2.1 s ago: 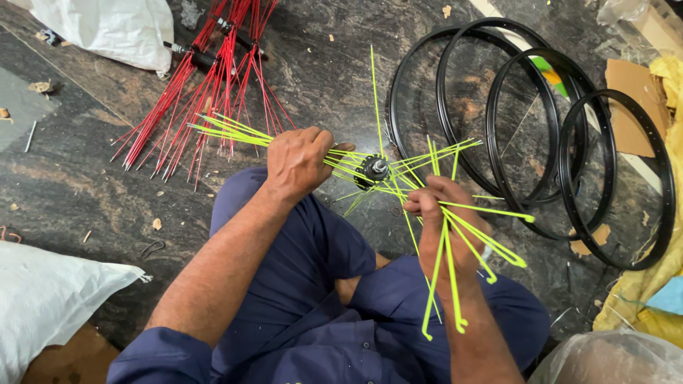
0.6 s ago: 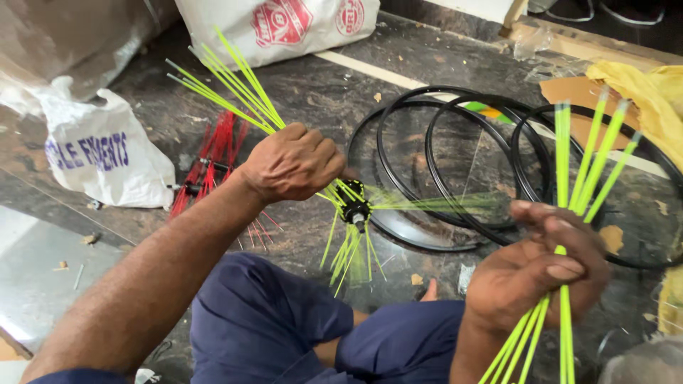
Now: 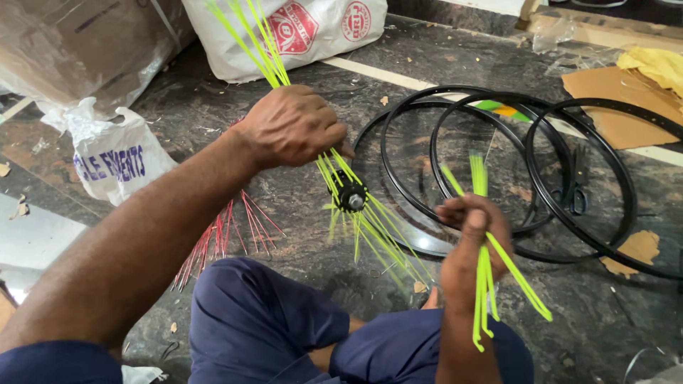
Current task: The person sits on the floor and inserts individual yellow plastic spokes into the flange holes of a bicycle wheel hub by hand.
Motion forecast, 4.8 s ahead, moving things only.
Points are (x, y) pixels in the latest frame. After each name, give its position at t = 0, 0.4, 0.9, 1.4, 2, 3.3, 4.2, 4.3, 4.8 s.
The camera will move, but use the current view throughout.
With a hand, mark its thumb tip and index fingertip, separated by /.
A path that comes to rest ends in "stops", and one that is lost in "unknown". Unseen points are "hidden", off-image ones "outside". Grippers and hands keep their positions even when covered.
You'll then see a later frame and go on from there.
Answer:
black wheel hub with yellow spokes: (350, 194) (350, 228) (345, 226) (331, 219) (327, 218) (320, 216) (325, 174) (331, 190) (364, 197)
bunch of loose yellow spokes: (481, 240) (428, 228) (380, 232) (375, 241) (375, 244) (380, 228) (428, 234) (463, 217) (489, 161)
left hand: (350, 151)/(321, 137) (366, 189)/(329, 169) (362, 187)/(333, 163) (338, 173)/(307, 147) (334, 171)/(301, 145) (331, 170)/(300, 148) (280, 157)/(269, 145) (301, 196)/(289, 178) (383, 233)/(385, 188)
right hand: (479, 215)/(468, 199) (420, 209)/(404, 189) (384, 219)/(342, 220) (346, 238)/(336, 226) (343, 239)/(340, 225) (353, 230)/(350, 213) (395, 237)/(406, 233) (426, 221)/(443, 217) (482, 175)/(485, 179)

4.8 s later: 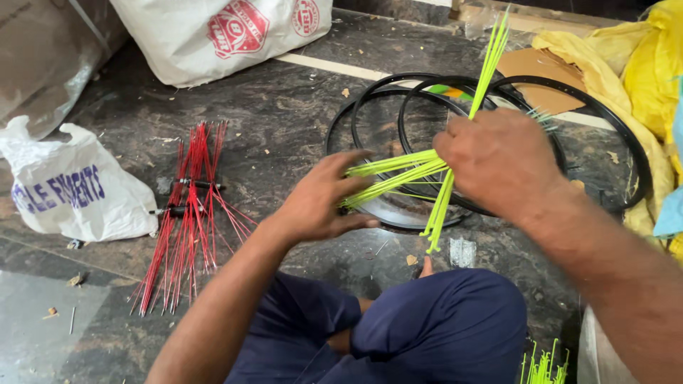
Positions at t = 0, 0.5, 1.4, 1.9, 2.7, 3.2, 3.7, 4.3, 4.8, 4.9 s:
black wheel hub with yellow spokes: (347, 188) (350, 162) (275, 223) (272, 228) (270, 231) (269, 231) (269, 230) (269, 228) (273, 223) (273, 223)
bunch of loose yellow spokes: (461, 139) (557, 140) (320, 190) (265, 215) (296, 207) (292, 203) (288, 195) (297, 207) (292, 175) (287, 176)
left hand: (369, 220)/(363, 176) (383, 121)/(365, 117) (255, 195)/(264, 202) (255, 195)/(265, 205) (250, 199)/(259, 202) (249, 198)/(258, 205) (249, 198)/(257, 204) (247, 197)/(255, 204) stops
right hand: (457, 152)/(459, 155) (508, 105)/(494, 88) (297, 178)/(294, 172) (255, 198)/(248, 190) (268, 191)/(271, 199) (262, 189)/(267, 197) (257, 185)/(263, 197) (272, 200)/(283, 197) (266, 169)/(267, 175) (260, 168)/(263, 175)

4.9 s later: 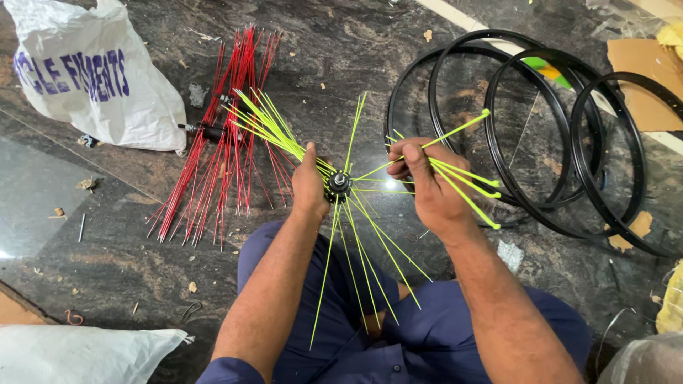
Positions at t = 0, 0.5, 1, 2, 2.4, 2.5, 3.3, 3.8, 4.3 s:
black wheel hub with yellow spokes: (338, 185) (339, 183) (341, 181) (343, 181) (346, 181) (343, 181) (342, 183) (306, 172) (315, 144)
bunch of loose yellow spokes: (438, 165) (407, 163) (413, 166) (438, 152) (383, 140) (391, 113) (355, 128) hidden hidden
left hand: (309, 146)/(325, 159) (308, 144)/(328, 160) (308, 142)/(328, 158) (308, 143)/(329, 158) (312, 143)/(333, 160) (311, 143)/(332, 160) (313, 142)/(330, 160) (271, 139)/(280, 146) (302, 114)/(310, 123)
right hand: (411, 148)/(396, 151) (376, 144)/(367, 136) (388, 164)/(380, 167) (407, 151)/(393, 156) (368, 147)/(371, 149) (370, 140)/(374, 140) (345, 158)/(362, 153) (585, 317)/(592, 318) (519, 374)/(521, 374)

